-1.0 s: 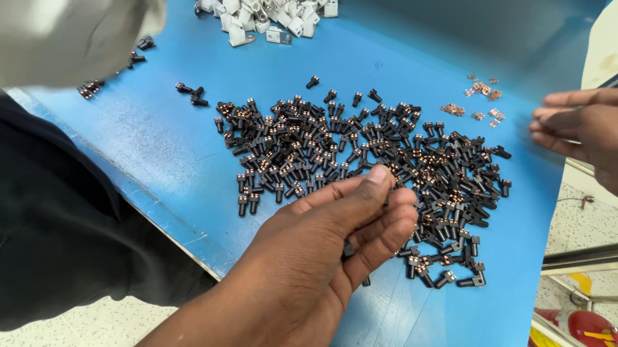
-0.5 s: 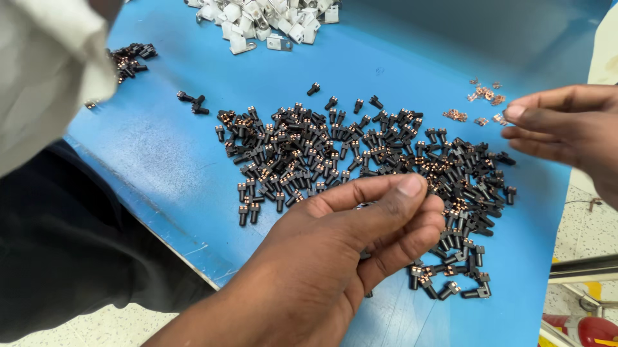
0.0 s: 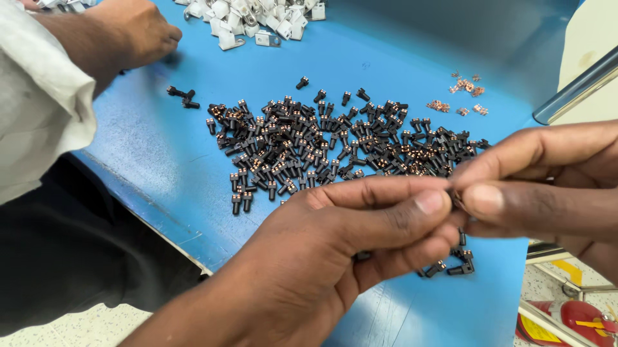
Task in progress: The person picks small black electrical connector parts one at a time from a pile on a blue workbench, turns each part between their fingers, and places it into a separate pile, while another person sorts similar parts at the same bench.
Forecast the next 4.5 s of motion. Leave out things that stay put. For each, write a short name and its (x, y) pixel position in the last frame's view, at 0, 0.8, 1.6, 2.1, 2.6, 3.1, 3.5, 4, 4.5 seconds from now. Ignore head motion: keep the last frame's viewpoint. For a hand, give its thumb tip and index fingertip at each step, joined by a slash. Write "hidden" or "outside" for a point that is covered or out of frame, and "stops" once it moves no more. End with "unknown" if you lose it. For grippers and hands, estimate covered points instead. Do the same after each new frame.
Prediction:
black connector part: hidden (388, 238) (385, 205) (406, 189) (407, 196) hidden hidden hidden hidden
black connector part: hidden hidden hidden hidden hidden hidden hidden (421, 204) (327, 223)
small copper clip: (483, 112) (483, 112) (458, 143) (428, 183) hidden hidden hidden hidden hidden
left hand: (427, 200)/(448, 202) (378, 221)/(400, 195) (379, 169)/(392, 204) (384, 177)/(410, 200) (390, 186)/(397, 214) (371, 205)/(371, 197) (395, 197)/(407, 188) (398, 207)/(404, 185) (298, 227)/(319, 211)
right hand: (498, 205)/(485, 190) (504, 152)/(510, 154) (507, 168)/(496, 168) (450, 201)/(445, 175) (435, 196)/(423, 178) (505, 142)/(510, 143) (481, 104)/(484, 104) (462, 198)/(465, 166) (451, 267)/(455, 247)

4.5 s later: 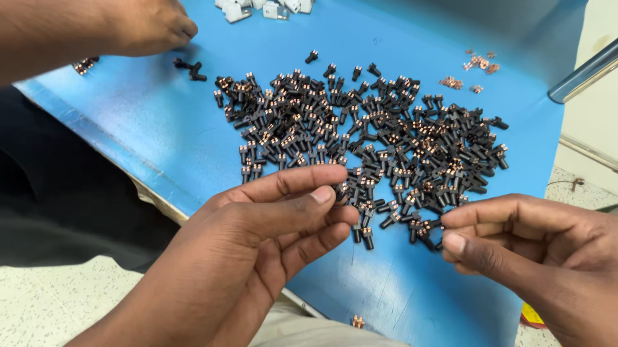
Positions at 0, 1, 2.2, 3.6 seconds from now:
black connector part: (341, 194) (351, 207) (398, 204) (449, 147)
small copper clip: (358, 322) hidden (441, 195) hidden
left hand: (312, 197)/(332, 183) (326, 202)/(364, 189) (390, 184)/(424, 187) (419, 152)/(441, 150)
right hand: (461, 244)/(465, 225) (381, 329)/(375, 309) (470, 215)/(473, 168) (502, 155)/(469, 93)

